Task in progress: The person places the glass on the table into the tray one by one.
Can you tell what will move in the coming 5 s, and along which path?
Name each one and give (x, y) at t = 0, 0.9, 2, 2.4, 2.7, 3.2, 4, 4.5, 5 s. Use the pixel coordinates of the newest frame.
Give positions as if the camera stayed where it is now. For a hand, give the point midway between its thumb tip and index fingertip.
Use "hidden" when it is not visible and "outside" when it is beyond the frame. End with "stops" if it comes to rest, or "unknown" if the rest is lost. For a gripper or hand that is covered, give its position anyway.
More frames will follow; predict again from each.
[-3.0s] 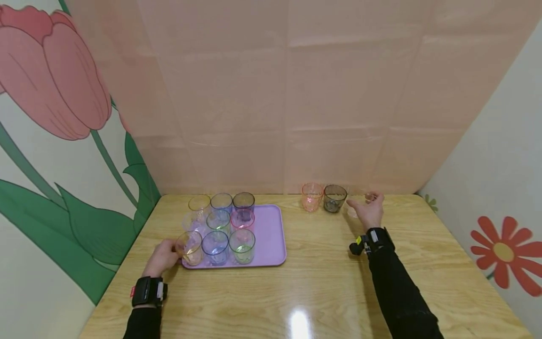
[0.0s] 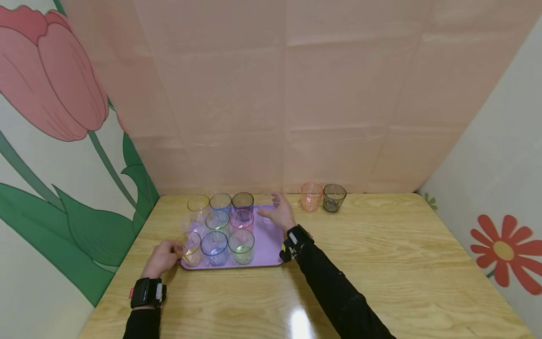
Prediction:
right hand: (279, 203) (280, 202) (296, 203) (308, 198) (318, 195) (341, 189) (350, 192) stops

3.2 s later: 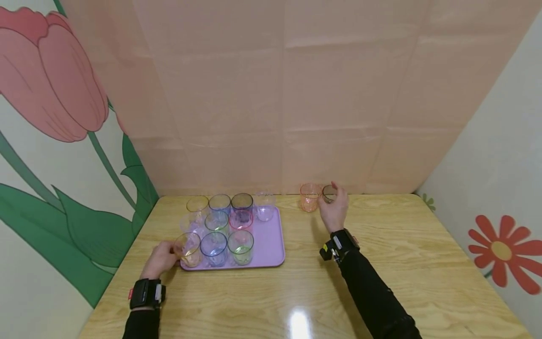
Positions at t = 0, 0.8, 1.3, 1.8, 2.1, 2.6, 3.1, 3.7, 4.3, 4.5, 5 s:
dark gray glass: (331, 196) (332, 198) (332, 199) (334, 201) (336, 202) (336, 202) (334, 200) (323, 199) (303, 205) (294, 208) (279, 218)
right hand: (340, 190) (348, 192) (348, 194) (348, 194) (347, 194) (346, 193) (342, 192) (331, 192) (309, 198) (301, 202) (287, 214)

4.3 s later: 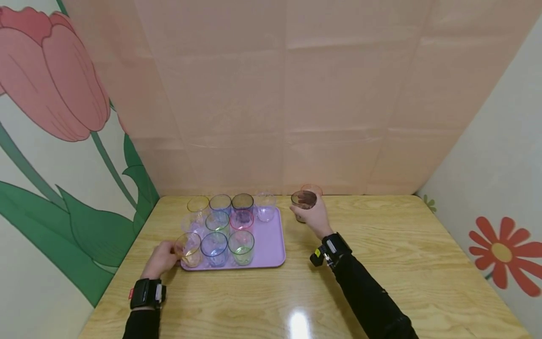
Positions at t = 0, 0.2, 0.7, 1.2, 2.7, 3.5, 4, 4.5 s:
dark gray glass: (303, 205) (295, 209) (280, 219) (271, 224) (266, 224) stops
right hand: (310, 199) (302, 203) (287, 214) (279, 220) (278, 227) (281, 228) (292, 222) (305, 203)

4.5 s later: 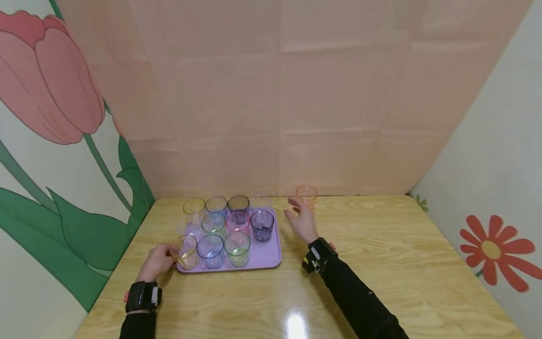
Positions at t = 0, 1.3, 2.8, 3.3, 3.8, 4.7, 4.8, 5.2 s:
orange-pink glass: (307, 196) (306, 198) (303, 207) (302, 210) (296, 219) (289, 228) (288, 228) (283, 232)
right hand: (301, 204) (322, 194) (316, 200) (312, 202) (305, 210) (298, 221) (297, 222) (292, 229)

